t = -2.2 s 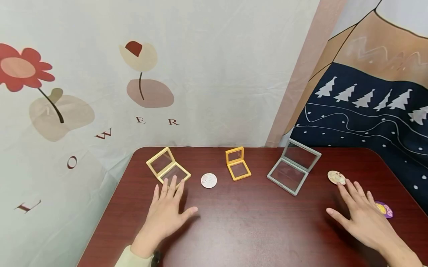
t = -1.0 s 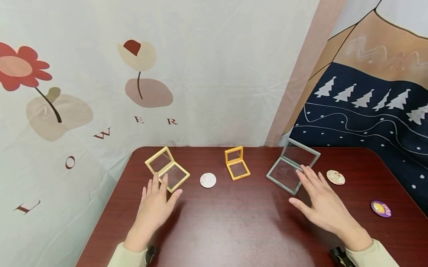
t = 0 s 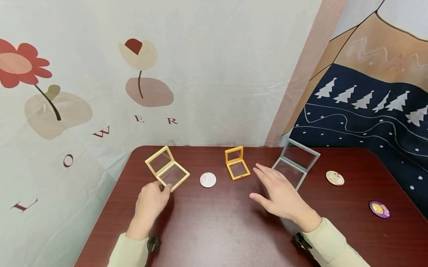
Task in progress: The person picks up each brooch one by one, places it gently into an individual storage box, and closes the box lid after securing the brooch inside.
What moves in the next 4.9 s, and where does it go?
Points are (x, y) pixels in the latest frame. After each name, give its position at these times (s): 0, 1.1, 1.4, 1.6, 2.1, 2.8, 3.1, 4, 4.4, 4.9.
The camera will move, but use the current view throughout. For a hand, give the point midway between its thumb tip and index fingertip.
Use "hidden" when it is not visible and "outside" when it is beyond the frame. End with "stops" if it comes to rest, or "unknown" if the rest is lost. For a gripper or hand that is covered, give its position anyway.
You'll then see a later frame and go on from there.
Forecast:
pale yellow storage box: (173, 175) (172, 175) (172, 175) (172, 175) (172, 175) (173, 177) (174, 179) (182, 185) (186, 188) (188, 191)
white and pink round brooch: (208, 179) (208, 179) (208, 179) (208, 179) (207, 180) (209, 181) (208, 179) (200, 181) (196, 183) (191, 187)
left hand: (161, 189) (159, 190) (160, 190) (160, 190) (159, 191) (161, 193) (161, 195) (165, 200) (169, 202) (170, 203)
right hand: (247, 183) (210, 178) (205, 176) (202, 177) (197, 180) (203, 186) (202, 181) (193, 182) (189, 184) (185, 188)

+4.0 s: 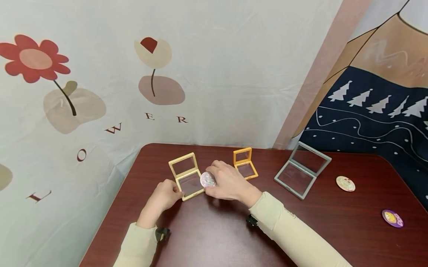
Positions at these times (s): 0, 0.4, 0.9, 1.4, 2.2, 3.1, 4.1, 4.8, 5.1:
pale yellow storage box: (190, 183) (194, 187) (196, 190) (199, 195) stops
white and pink round brooch: (208, 180) (204, 182) (199, 186) (198, 191) (197, 198) stops
left hand: (173, 197) (177, 199) (178, 201) (179, 204) stops
right hand: (202, 181) (198, 183) (193, 186) (192, 192) (193, 201) (206, 170) (208, 171) (205, 182) (205, 188)

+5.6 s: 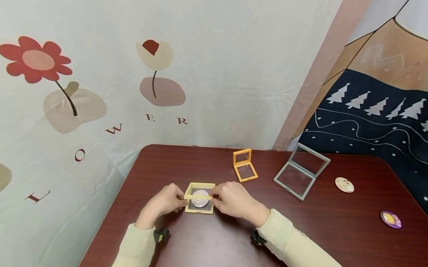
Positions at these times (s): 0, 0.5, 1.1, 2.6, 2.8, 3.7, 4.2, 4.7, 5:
pale yellow storage box: (200, 198) (200, 199) (200, 199) (200, 198) (200, 198) (202, 199) (203, 198) (204, 198) (209, 200)
left hand: (179, 207) (177, 206) (176, 205) (178, 212) (178, 212) (177, 212) (177, 212) (175, 208) (181, 195)
right hand: (204, 201) (208, 209) (210, 211) (208, 213) (210, 210) (261, 194) (312, 202) (348, 208) (366, 209)

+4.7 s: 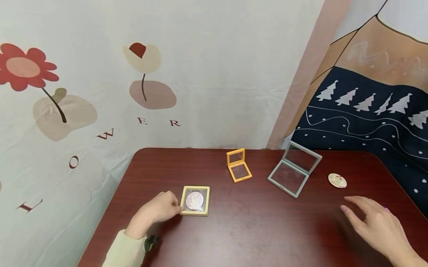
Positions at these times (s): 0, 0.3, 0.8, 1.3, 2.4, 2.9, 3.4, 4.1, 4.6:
small orange storage box: (239, 171) (239, 171) (239, 171) (239, 171) (240, 171) (240, 171) (241, 173) (240, 178) (240, 182)
purple and yellow round brooch: (386, 210) (386, 210) (386, 210) (386, 210) (382, 211) hidden hidden (381, 196) (370, 188)
left hand: (170, 211) (175, 198) (201, 176) (214, 168) (226, 174) (228, 175) (229, 179) (227, 185) (225, 188)
right hand: (340, 204) (358, 204) (372, 200) (375, 199) (376, 212) unknown

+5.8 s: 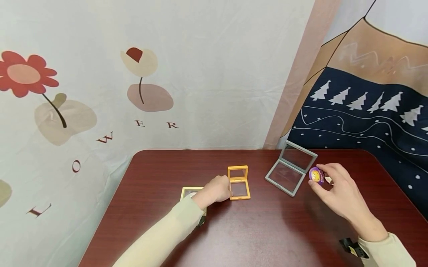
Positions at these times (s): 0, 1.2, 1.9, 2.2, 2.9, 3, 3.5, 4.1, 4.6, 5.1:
small orange storage box: (239, 189) (241, 198) (241, 200) stops
purple and yellow round brooch: (316, 176) (269, 185) (255, 192) (249, 197) (242, 201) stops
left hand: (225, 196) (226, 205) (224, 208) stops
right hand: (309, 176) (262, 187) (247, 193) (240, 198) (234, 202) (234, 202) (234, 204) (244, 190) (243, 179) (243, 183)

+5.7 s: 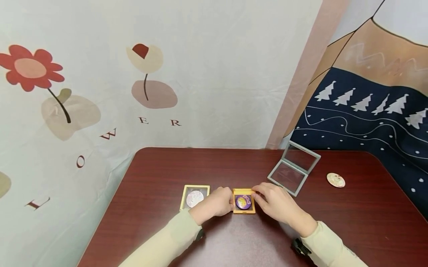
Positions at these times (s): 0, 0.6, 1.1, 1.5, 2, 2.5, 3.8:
right hand: (246, 194) (246, 205) (246, 209) (246, 212) (245, 212) (247, 213) (254, 208)

